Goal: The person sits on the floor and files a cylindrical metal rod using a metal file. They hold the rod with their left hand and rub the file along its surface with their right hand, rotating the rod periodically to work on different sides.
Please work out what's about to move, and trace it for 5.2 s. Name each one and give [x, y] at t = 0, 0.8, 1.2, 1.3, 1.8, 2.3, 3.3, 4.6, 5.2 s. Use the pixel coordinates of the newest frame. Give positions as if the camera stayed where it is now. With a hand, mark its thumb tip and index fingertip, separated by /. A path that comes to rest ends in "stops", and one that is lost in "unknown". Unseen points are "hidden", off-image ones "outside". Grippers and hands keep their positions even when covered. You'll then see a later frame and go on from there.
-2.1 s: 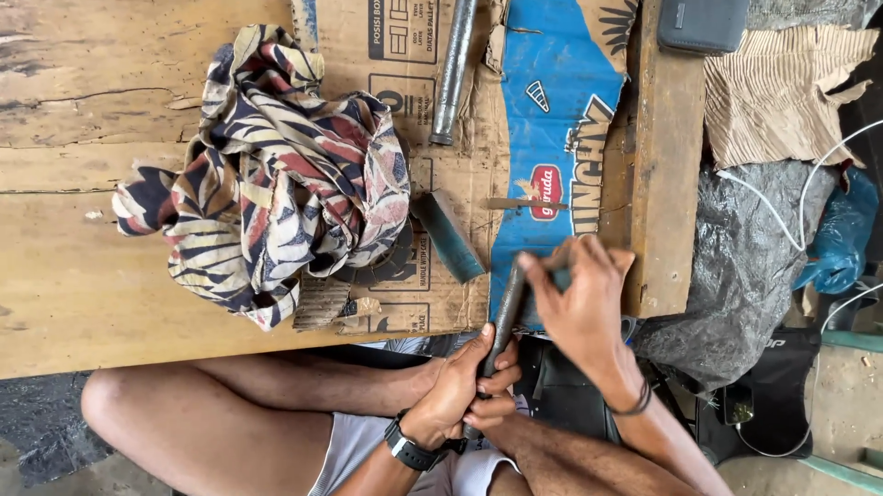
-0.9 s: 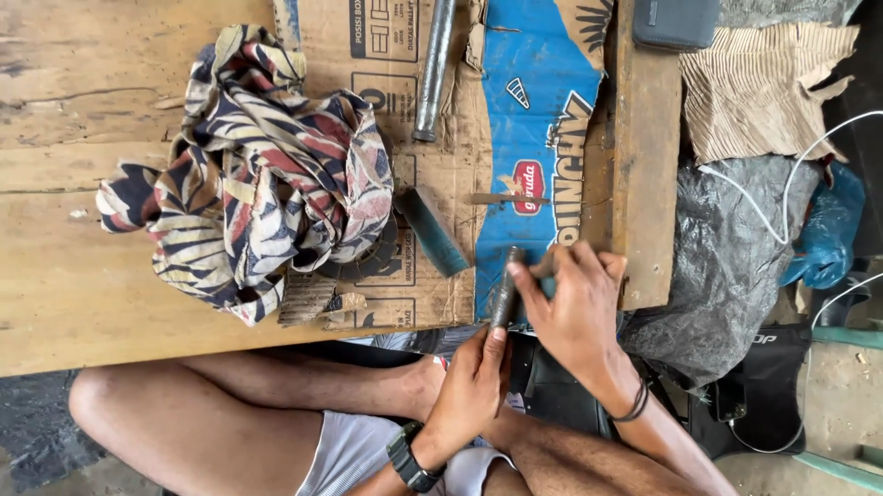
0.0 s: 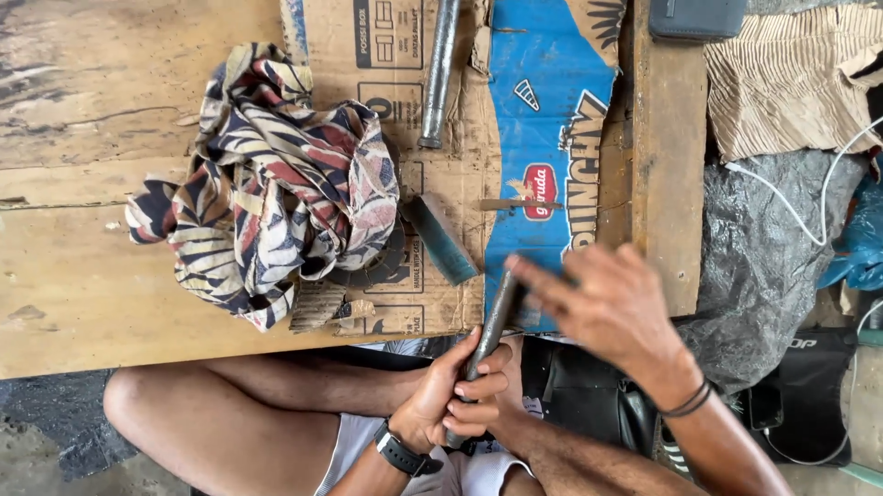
dark cylindrical metal rod: [484, 350] [489, 343] [490, 341] [489, 339] [486, 338] [489, 337] [492, 339] [518, 327] [486, 287]
teal flat metal file: [535, 296] [553, 286] [539, 284] [536, 282] [560, 278] [537, 279] [560, 270] [628, 290] [566, 347]
left hand: [481, 328]/[481, 371] [485, 336]/[490, 376] [484, 334]/[493, 380] [483, 332]/[491, 379] [480, 333]/[494, 378] [485, 335]/[495, 377] [490, 336]/[498, 372] [522, 346]/[519, 334] [520, 323]/[527, 300]
right hand: [530, 301]/[518, 255] [520, 277]/[542, 283] [501, 271]/[529, 289] [501, 269]/[531, 288] [529, 269]/[547, 281] [506, 267]/[530, 284] [525, 254]/[543, 272] [600, 285]/[577, 287] [534, 341]/[529, 303]

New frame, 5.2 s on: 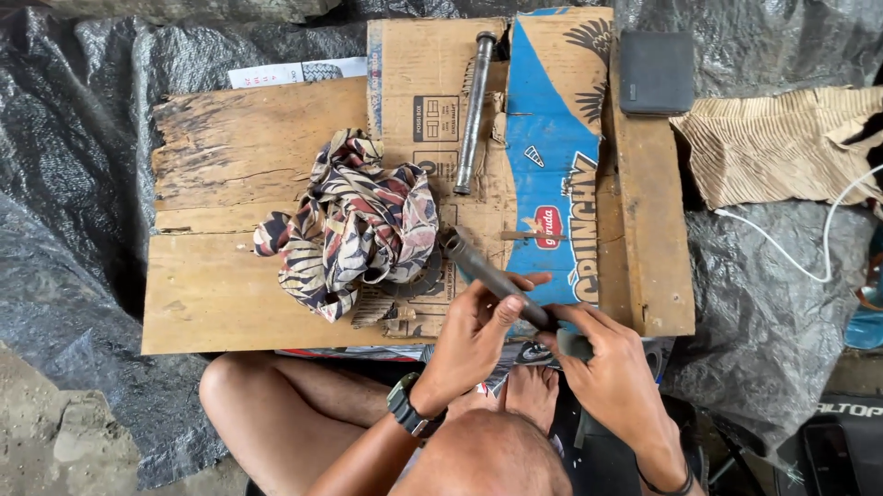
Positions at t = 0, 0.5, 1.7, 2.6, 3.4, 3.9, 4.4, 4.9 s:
dark cylindrical metal rod: [502, 285] [516, 315] [549, 305] [561, 298] [548, 301] stops
teal flat metal file: [573, 344] [591, 335] [626, 315] [597, 317] [574, 331] [560, 339] [571, 327] [558, 335]
thin rusty metal strip: [527, 236] [527, 236] [541, 237] [554, 231] stops
left hand: [521, 297]/[531, 290] [479, 331]/[467, 316] [519, 349]/[534, 373] [541, 343]/[541, 377] [515, 340]/[514, 377] stops
right hand: [544, 337]/[542, 310] [613, 341]/[575, 296] [610, 314]/[607, 306] [581, 314]/[585, 306] [550, 334]/[542, 307] [556, 346]/[530, 322] [567, 339]/[541, 315] [569, 345]/[530, 320]

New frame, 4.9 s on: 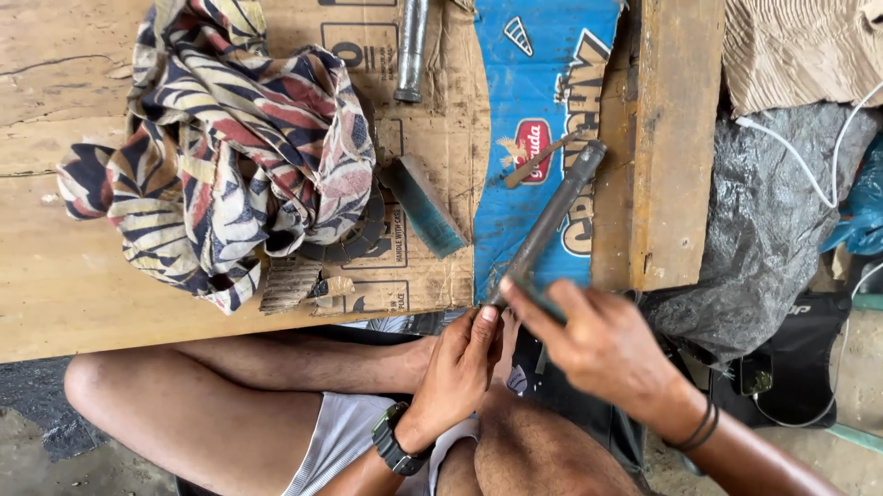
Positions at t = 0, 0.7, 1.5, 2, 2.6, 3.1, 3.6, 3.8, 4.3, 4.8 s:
teal flat metal file: [541, 299] [545, 295] [543, 293] [534, 302] [548, 276] [528, 309] [532, 298] [531, 301] [543, 282] [555, 278]
left hand: [491, 308]/[491, 350] [495, 311]/[492, 353] [489, 305]/[489, 351] [487, 302]/[484, 355] [485, 302]/[484, 352] [481, 298]/[482, 346] [471, 290]/[476, 337] [474, 290]/[480, 337] [476, 291]/[477, 336] [482, 297]/[487, 340]
right hand: [554, 309]/[507, 282] [566, 308]/[513, 281] [525, 308]/[508, 275] [537, 296]/[504, 277] [536, 293]/[507, 271] [526, 304]/[496, 280] [523, 292]/[500, 269] [525, 292]/[500, 267] [536, 280]/[507, 259] [535, 285]/[509, 265]

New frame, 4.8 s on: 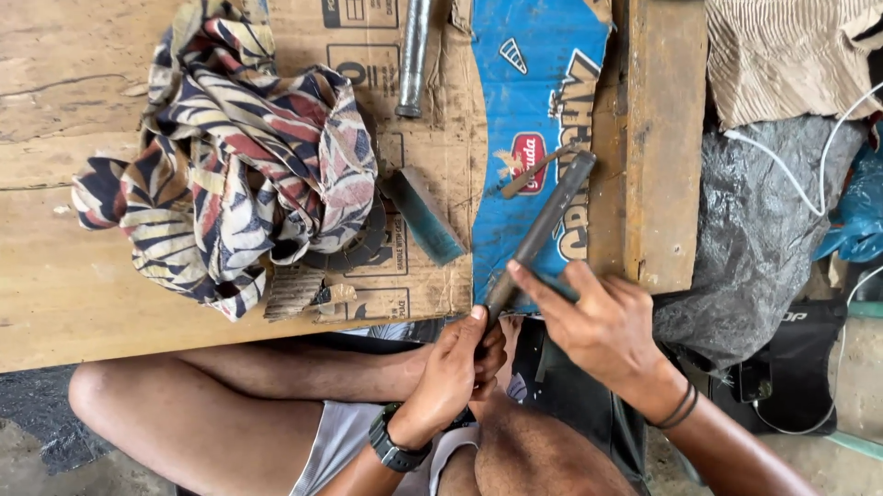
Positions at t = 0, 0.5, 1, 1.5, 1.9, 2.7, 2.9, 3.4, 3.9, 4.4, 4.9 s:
teal flat metal file: [552, 284] [550, 288] [528, 312] [536, 299] [530, 306] [550, 281] [550, 281] [536, 303] [550, 298] [552, 286] [536, 299]
left hand: [481, 303]/[487, 346] [485, 306]/[489, 347] [487, 307]/[489, 348] [488, 310]/[487, 351] [492, 314]/[490, 355] [496, 314]/[492, 355] [495, 313]/[489, 353] [486, 306]/[488, 349] [484, 305]/[490, 350] [480, 303]/[489, 347] [474, 300]/[484, 346]
right hand: [532, 291]/[506, 272] [530, 298]/[505, 274] [522, 306]/[496, 286] [538, 297]/[503, 275] [535, 298]/[500, 277] [544, 300]/[507, 270] [542, 296]/[505, 272] [540, 299]/[508, 275] [545, 292]/[512, 270] [534, 295]/[506, 275] [537, 301]/[502, 281]

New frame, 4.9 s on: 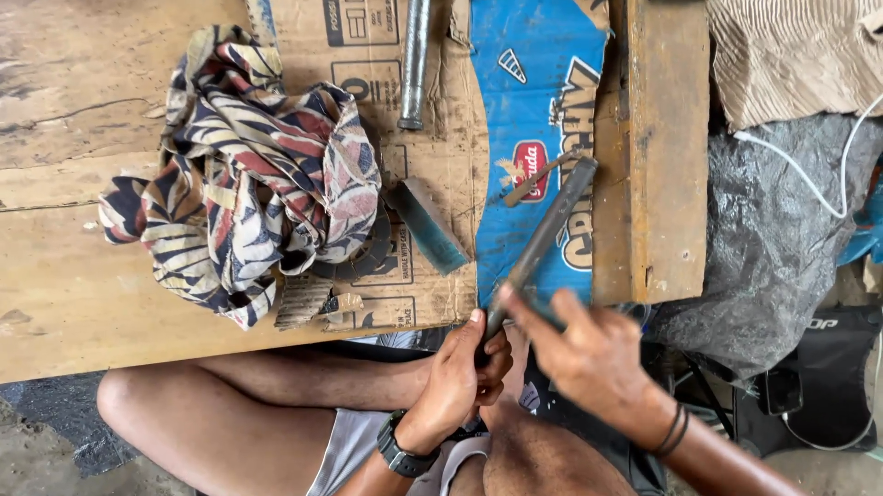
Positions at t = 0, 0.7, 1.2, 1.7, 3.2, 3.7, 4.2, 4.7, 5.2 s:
teal flat metal file: [539, 307] [545, 292] [548, 276] [555, 282] [526, 303] [540, 288] [535, 287] [520, 311] [521, 315]
left hand: [478, 308]/[488, 354] [473, 314]/[473, 361] [481, 336]/[479, 351] [473, 323]/[489, 363] [472, 320]/[477, 369] [474, 320]/[475, 369] [474, 320]/[477, 366] [470, 317]/[471, 368] [476, 322]/[476, 367]
right hand: [541, 309]/[505, 289] [545, 290]/[509, 266] [525, 288]/[496, 267] [532, 292]/[511, 263] [549, 299]/[493, 279] [553, 307]/[497, 282] [555, 306]/[494, 279] [544, 326]/[487, 301] [549, 313]/[488, 290]

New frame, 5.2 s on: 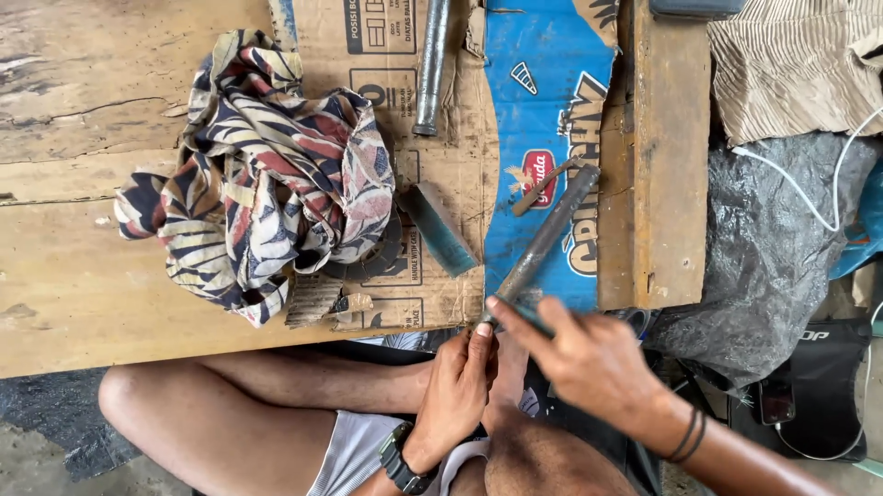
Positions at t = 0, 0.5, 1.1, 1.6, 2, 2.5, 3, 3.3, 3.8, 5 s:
dark cylindrical metal rod: [523, 270] [521, 264] [520, 264] [519, 264] [519, 261] [517, 259] [515, 258] [512, 251] [512, 255] [523, 261]
teal flat metal file: [528, 317] [551, 288] [524, 311] [533, 303] [525, 309] [522, 308] [532, 302] [543, 273] [513, 309] [535, 307]
left hand: [484, 322]/[483, 367] [476, 317]/[472, 364] [472, 312]/[471, 359] [470, 312]/[474, 359] [474, 315]/[479, 358] [465, 309]/[472, 352] [461, 306]/[465, 349] [459, 306]/[464, 347] [461, 304]/[463, 346] [480, 321]/[479, 360]
right hand: [555, 315]/[497, 291] [561, 303]/[507, 277] [538, 302]/[495, 284] [545, 295]/[498, 279] [535, 309]/[495, 287] [536, 298]/[492, 282] [536, 294]/[497, 277] [539, 283]/[495, 265] [532, 314]/[485, 291] [549, 300]/[504, 280]

